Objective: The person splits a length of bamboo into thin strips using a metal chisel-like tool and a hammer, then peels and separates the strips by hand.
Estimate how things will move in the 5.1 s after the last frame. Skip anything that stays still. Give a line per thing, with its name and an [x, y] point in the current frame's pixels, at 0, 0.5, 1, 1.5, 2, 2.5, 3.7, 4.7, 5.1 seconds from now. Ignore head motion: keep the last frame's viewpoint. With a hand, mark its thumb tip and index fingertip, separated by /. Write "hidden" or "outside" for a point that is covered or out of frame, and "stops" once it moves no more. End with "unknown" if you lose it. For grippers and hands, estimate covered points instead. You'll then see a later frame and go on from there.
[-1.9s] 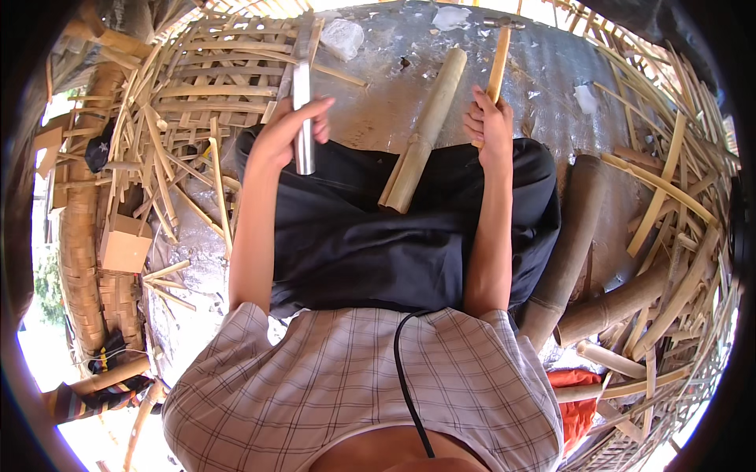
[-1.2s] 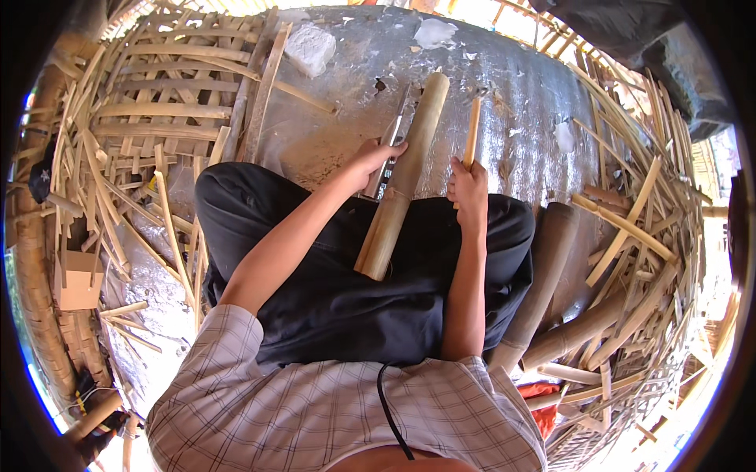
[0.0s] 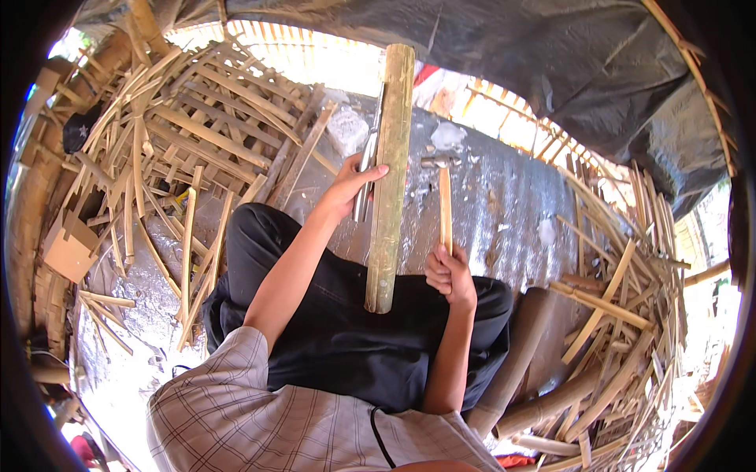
pale green bamboo tube: [390, 177] [363, 140] [406, 145] [432, 176] [460, 187] [481, 188] [458, 176] stops
steel chisel-like knife: [369, 153] [335, 132] [372, 157] [389, 178] [406, 184] [394, 173] [441, 222] [446, 230] [448, 238]
wooden-handled hammer: [445, 215] [445, 211] [454, 212] [460, 209] [463, 218] [484, 217] [474, 206] hidden hidden
left hand: [388, 171]/[393, 160] [368, 144]/[358, 134] [400, 184]/[397, 155] [408, 214]/[419, 184] [426, 207]/[429, 187] [395, 200]/[409, 211] [457, 267]/[439, 263] [433, 230]/[466, 245] [426, 234]/[468, 245]
right hand: [440, 245]/[444, 259] [438, 242]/[441, 257] [434, 237]/[436, 244] [415, 239]/[437, 215] [425, 231]/[442, 217] [435, 228]/[453, 219] [426, 234]/[443, 219] [437, 228]/[442, 216] [429, 232]/[444, 217]

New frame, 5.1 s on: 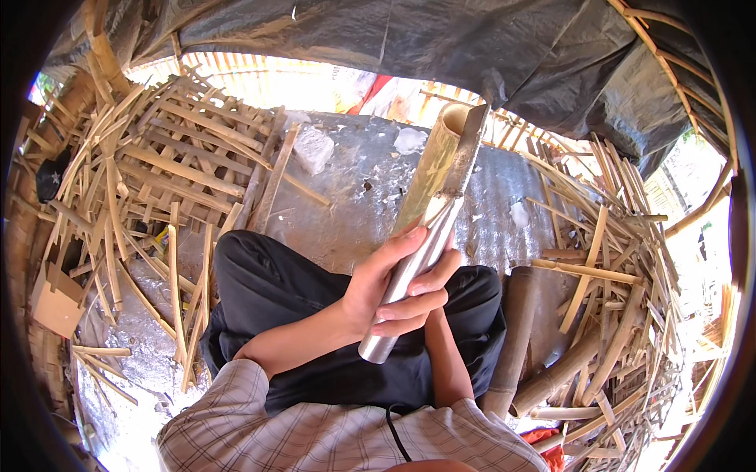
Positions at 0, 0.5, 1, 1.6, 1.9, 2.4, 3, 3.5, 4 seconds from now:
pale green bamboo tube: [430, 177] [400, 171] [381, 173] [389, 187] [393, 185] [402, 189] [388, 183] [397, 185] [389, 190]
steel chisel-like knife: [433, 227] [398, 228] [394, 226] [419, 228] [424, 233] [433, 235] [412, 227] [421, 233] [420, 240]
wooden-handled hammer: hidden [455, 208] [579, 181] [580, 173] [573, 171] [635, 193] [621, 176] [615, 163] [594, 163]
left hand: [414, 227]/[453, 230] [375, 213]/[430, 224] [381, 205]/[433, 211] [409, 202]/[460, 213] [413, 205]/[463, 220] [422, 213]/[471, 228] [404, 198]/[452, 212] [413, 202]/[462, 221] [413, 208]/[460, 231]
right hand: [409, 234]/[420, 218] [426, 228]/[425, 221] [573, 229]/[548, 249] [578, 233]/[588, 214] [580, 230]/[588, 214] [600, 249]/[589, 254] [618, 236]/[605, 239] [588, 224]/[585, 218] [610, 222]/[601, 234]

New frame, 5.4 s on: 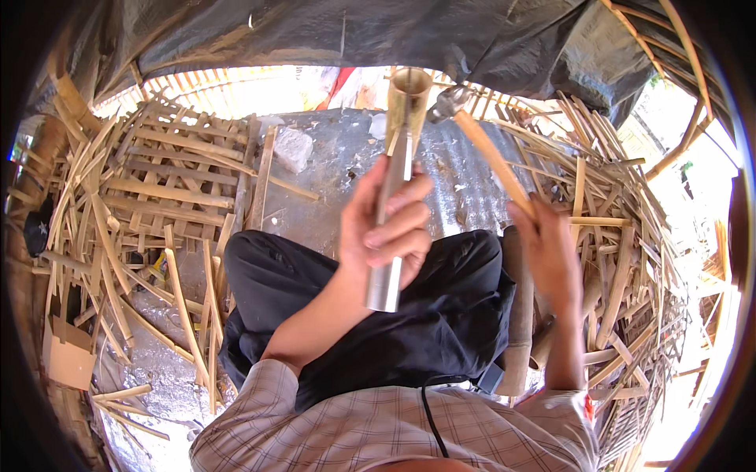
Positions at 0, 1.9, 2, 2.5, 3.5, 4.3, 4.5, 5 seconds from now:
pale green bamboo tube: [402, 124] [410, 156] [408, 154] [425, 164] [424, 152] [440, 153] [456, 159] [454, 167]
steel chisel-like knife: [396, 189] [337, 66] [333, 66] [365, 71] [366, 86] [385, 91] [398, 108] [413, 111]
wooden-handled hammer: [501, 171] [495, 59] [558, 26] [563, 61] [517, 100] [574, 48] [513, 131] [532, 123]
left hand: [383, 162]/[428, 170] [302, 87]/[308, 79] [297, 93]/[303, 85] [338, 87]/[343, 74] [322, 108]/[334, 88] [340, 110]/[353, 94] [352, 122]/[369, 105] [363, 126]/[380, 105]
right hand: [511, 208]/[524, 209] [508, 81]/[521, 108] [546, 38]/[548, 76] [562, 94]/[569, 128] [523, 141]/[533, 157] [560, 85]/[560, 100] [534, 162]/[543, 169] [549, 172]/[553, 173]

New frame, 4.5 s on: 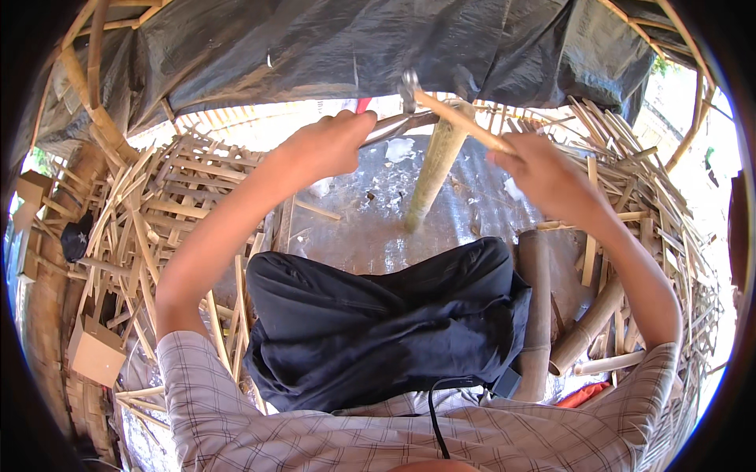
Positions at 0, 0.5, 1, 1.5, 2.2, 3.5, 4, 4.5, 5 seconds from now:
pale green bamboo tube: [437, 165] [436, 173] [435, 167] [430, 165] [432, 162] [422, 140] [402, 127] [401, 119] [404, 121]
steel chisel-like knife: [380, 129] [393, 130] [389, 124] [383, 123] [381, 126] [397, 180] [418, 167] [412, 159] [417, 160]
wooden-handled hammer: [475, 130] [491, 119] [557, 91] [555, 91] [529, 93] [489, 257] [473, 163] [487, 128] [494, 112]
left hand: [342, 145]/[356, 130] [352, 147]/[365, 129] [349, 141]/[364, 122] [347, 142]/[358, 125] [350, 145]/[358, 131] [410, 177]/[417, 181] [439, 164]/[433, 170] [436, 163]/[428, 162] [439, 164]/[431, 163]
right hand: [497, 153]/[512, 159] [513, 159]/[523, 161] [548, 124]/[553, 144] [531, 123]/[539, 139] [520, 138]/[527, 148] [491, 278]/[483, 299] [491, 185]/[499, 192] [501, 158]/[510, 170] [507, 144]/[518, 151]

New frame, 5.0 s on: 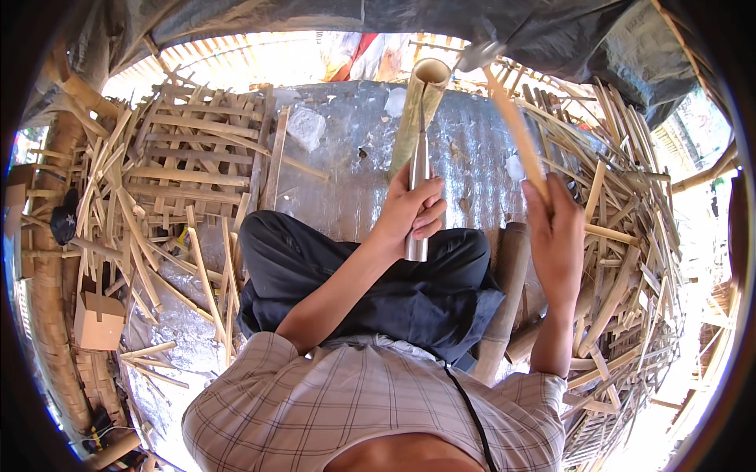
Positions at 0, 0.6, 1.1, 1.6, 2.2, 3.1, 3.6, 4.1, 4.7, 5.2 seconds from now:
pale green bamboo tube: [413, 120] [418, 125] [420, 130] [414, 130] [411, 122] [415, 117] [417, 118] [420, 115] [427, 110] [428, 110]
wooden-handled hammer: [522, 142] [527, 158] [464, 179] [471, 175] [531, 143] [541, 166] [464, 166] [468, 161] [530, 141] [458, 162]
right hand: [523, 188]/[532, 194] [507, 188]/[514, 189] [482, 204]/[492, 207] [482, 207]/[492, 204] [519, 188]/[521, 195] [502, 189]/[504, 193] [478, 198]/[486, 200] [482, 195]/[488, 199] [494, 174]/[497, 183] [472, 181]/[479, 185]

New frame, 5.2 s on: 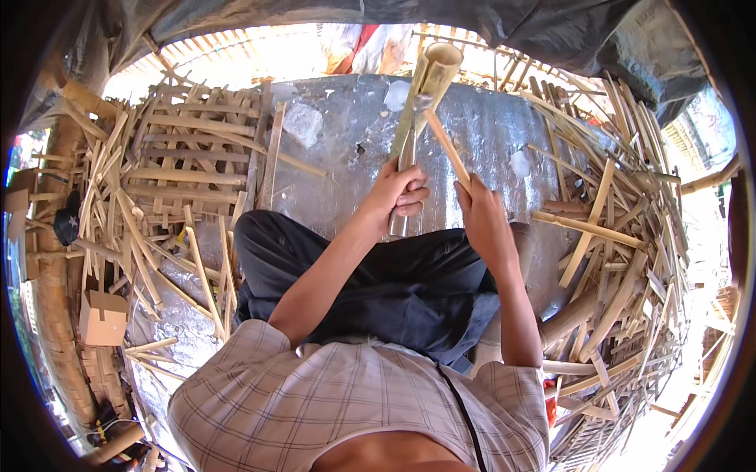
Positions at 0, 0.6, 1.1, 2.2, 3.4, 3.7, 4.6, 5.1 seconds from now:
pale green bamboo tube: [422, 104] [419, 96] [416, 98] [423, 106] [419, 95] [414, 96] [361, 92] [374, 122]
steel chisel-like knife: [405, 165] [401, 159] [397, 160] [396, 172] [394, 158] [393, 160] [353, 157] [365, 193]
wooden-handled hammer: [454, 159] [482, 126] [502, 114] [455, 137] [440, 153] [438, 162] [433, 206] [440, 204]
left hand: [426, 172]/[418, 169] [420, 169]/[411, 167] [418, 168]/[410, 164] [415, 180]/[409, 175] [407, 173]/[401, 168] [406, 167]/[401, 165] [357, 140]/[353, 151] [377, 182]/[372, 189]
right hand: [468, 180]/[477, 184] [484, 169]/[492, 177] [480, 153]/[484, 163] [461, 174]/[472, 183] [454, 173]/[461, 179] [441, 188]/[449, 192] [425, 218]/[424, 230] [432, 217]/[432, 229]

